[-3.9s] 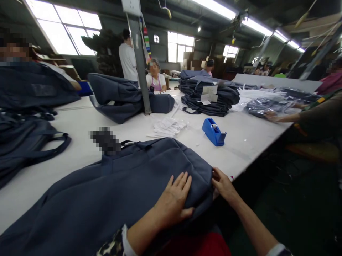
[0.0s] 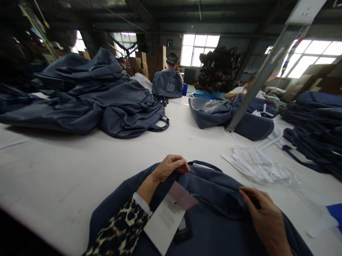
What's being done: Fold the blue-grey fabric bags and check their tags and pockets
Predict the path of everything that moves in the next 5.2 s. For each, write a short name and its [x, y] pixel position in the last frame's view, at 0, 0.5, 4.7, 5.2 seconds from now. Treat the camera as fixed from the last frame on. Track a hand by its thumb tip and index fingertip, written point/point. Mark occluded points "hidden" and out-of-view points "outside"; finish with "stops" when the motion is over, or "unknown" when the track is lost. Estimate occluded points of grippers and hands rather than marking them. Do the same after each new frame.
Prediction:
blue-grey fabric bag: [200, 217] [201, 214] [244, 218] outside
bunch of paper hang tags: [171, 215] [174, 207] hidden [188, 190]
left hand: [186, 163]/[189, 171] [179, 172]/[187, 171] unknown
right hand: [243, 193]/[242, 189] [244, 202]/[240, 190] [272, 246]/[265, 218] [238, 204]/[239, 188]

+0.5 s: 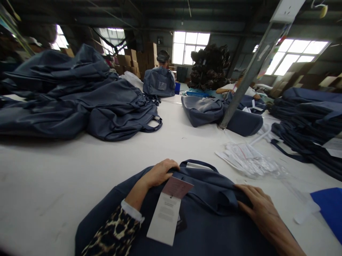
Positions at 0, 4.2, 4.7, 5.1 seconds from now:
blue-grey fabric bag: [192, 217] [234, 215] outside outside
bunch of paper hang tags: [168, 210] hidden [182, 191] [175, 189]
right hand: [237, 197]/[233, 186] [264, 237]/[257, 211] [231, 200]/[231, 184] [242, 197]/[236, 182]

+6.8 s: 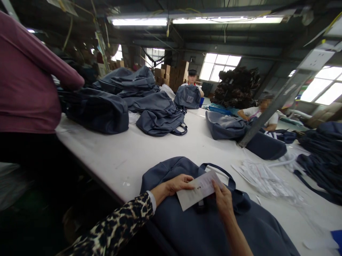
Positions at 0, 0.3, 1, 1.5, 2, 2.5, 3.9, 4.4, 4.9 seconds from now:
blue-grey fabric bag: [211, 217] [211, 217] [211, 217] [211, 217] [211, 217] [211, 217] hidden [258, 234] [233, 225]
bunch of paper hang tags: [198, 190] [198, 192] [192, 188] [191, 188] [191, 191] [188, 192] hidden [206, 186] hidden
left hand: [197, 187]/[199, 185] [196, 176]/[201, 187] [196, 182]/[196, 183] [194, 178]/[196, 182] [196, 184]/[197, 189] [197, 184]/[198, 191] unknown
right hand: [213, 180]/[208, 179] [218, 180]/[211, 180] [201, 200]/[207, 189] [196, 196]/[206, 185] [222, 183]/[218, 183] [187, 201]/[189, 191] unknown

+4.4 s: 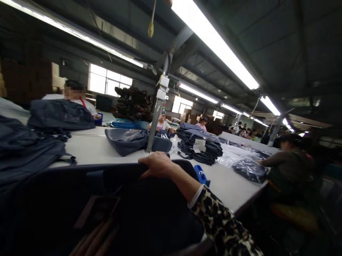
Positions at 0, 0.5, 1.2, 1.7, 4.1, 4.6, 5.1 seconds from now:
blue-grey fabric bag: [107, 210] [130, 219] [133, 223] [131, 219] [136, 202] [143, 200] [138, 202]
right hand: [137, 181]/[142, 168] [146, 235]/[145, 238] [158, 209]/[159, 190] [153, 211]/[152, 204] unknown

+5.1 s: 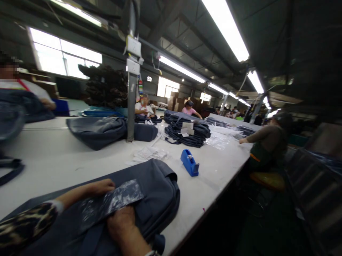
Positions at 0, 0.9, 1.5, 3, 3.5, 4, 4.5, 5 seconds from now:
blue-grey fabric bag: [107, 210] [116, 213] [114, 215] outside [151, 209] [203, 160] [210, 153] [210, 153]
blue-grey fabric bag: [97, 132] [97, 132] [97, 132] [97, 132] [97, 132] [97, 132] [97, 132] [110, 130]
left hand: [120, 188]/[115, 190] [122, 202]/[129, 190] [125, 230]/[132, 223] [124, 200]/[149, 183] [16, 109]/[27, 73] [88, 210]/[89, 207] [102, 161]/[102, 157] [102, 143]/[100, 131]
right hand: [111, 212]/[113, 201] [143, 220]/[141, 206] outside/[147, 245] [156, 196]/[152, 164] [199, 166]/[201, 164] unknown

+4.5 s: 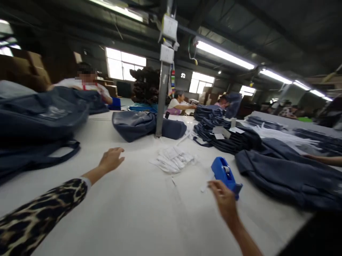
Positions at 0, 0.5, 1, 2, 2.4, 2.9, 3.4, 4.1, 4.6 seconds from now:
blue-grey fabric bag: [134, 125] [137, 125] [129, 127] [87, 229] outside outside outside [96, 248] [84, 243]
left hand: [124, 157]/[125, 152] [129, 137]/[129, 125] [125, 141]/[122, 139] outside/[48, 212] outside unknown
right hand: [187, 186]/[184, 184] [133, 211]/[129, 202] [135, 210]/[130, 202] unknown

